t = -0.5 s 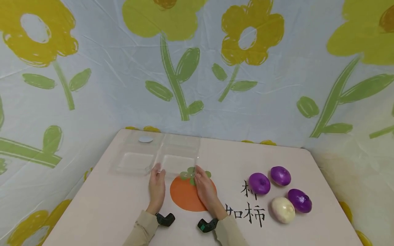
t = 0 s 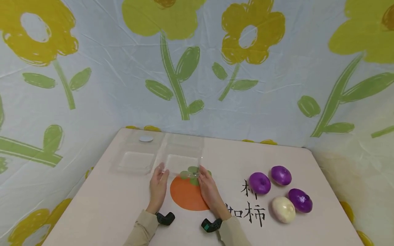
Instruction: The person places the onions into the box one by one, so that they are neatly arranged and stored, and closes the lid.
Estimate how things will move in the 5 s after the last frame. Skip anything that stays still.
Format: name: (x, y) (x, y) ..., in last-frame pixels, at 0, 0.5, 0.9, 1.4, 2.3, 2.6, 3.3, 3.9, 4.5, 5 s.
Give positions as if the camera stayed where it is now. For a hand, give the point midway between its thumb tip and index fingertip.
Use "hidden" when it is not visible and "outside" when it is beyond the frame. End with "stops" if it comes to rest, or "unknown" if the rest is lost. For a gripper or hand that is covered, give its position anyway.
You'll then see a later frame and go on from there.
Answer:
clear plastic clamshell box: (183, 157) (193, 159) (202, 161) (203, 161) (202, 164) stops
purple onion: (260, 183) (260, 183) (260, 183) (260, 183) (260, 183) (260, 183) (260, 183) (259, 182) (249, 177) (250, 177)
left hand: (167, 167) (177, 170) (188, 174) (185, 171) (186, 175) stops
right hand: (201, 172) (211, 175) (222, 177) (223, 177) (224, 180) (224, 180) (260, 167) (265, 173) (250, 175) (251, 175)

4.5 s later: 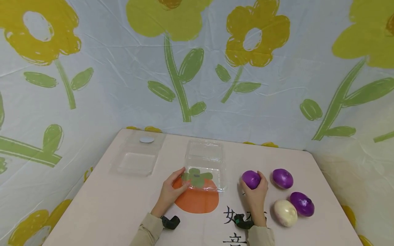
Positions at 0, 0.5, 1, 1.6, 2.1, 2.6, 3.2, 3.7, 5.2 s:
purple onion: (251, 180) (252, 180) (253, 176) (241, 162) (221, 162) (202, 170) (195, 171) (195, 172) (198, 173)
right hand: (252, 178) (252, 178) (254, 174) (241, 161) (220, 160) (200, 170) (194, 173) (195, 172) (274, 166)

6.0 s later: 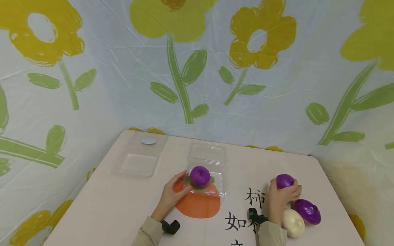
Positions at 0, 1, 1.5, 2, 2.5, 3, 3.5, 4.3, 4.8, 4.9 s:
purple onion: (285, 183) (278, 178) (268, 172) (250, 169) (232, 173) (221, 178) (216, 182) stops
right hand: (288, 180) (280, 177) (271, 172) (252, 169) (233, 173) (219, 178) (215, 180) (229, 172) (232, 171) (232, 171)

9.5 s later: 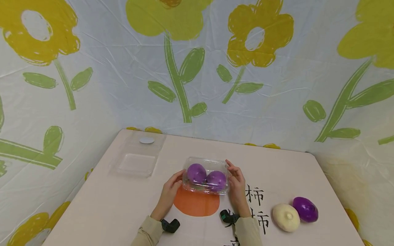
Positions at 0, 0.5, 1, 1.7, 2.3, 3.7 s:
left hand: (184, 177) (183, 178) (183, 178) (183, 184) (187, 189) (188, 189)
right hand: (229, 174) (231, 173) (231, 181) (229, 190) (230, 197) (231, 197)

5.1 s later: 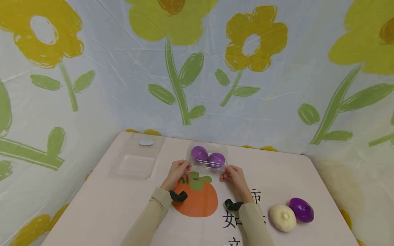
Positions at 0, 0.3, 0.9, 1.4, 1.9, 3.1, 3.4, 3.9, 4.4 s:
clear plastic clamshell box: (207, 157) (207, 151) (209, 147) stops
clear plastic clamshell box with white label: (139, 156) (139, 156) (139, 156) (139, 156) (139, 156) (139, 160) (141, 167) (148, 178) (163, 190)
purple onion: (199, 154) (200, 148) stops
purple onion: (216, 161) (216, 153) stops
left hand: (191, 167) (193, 159) (194, 156) (187, 156) (135, 155) (110, 167) (112, 175) (121, 190) (136, 205)
right hand: (227, 173) (225, 164) (225, 162) (235, 163) (203, 161) (156, 175) (158, 186) (168, 200) (186, 209)

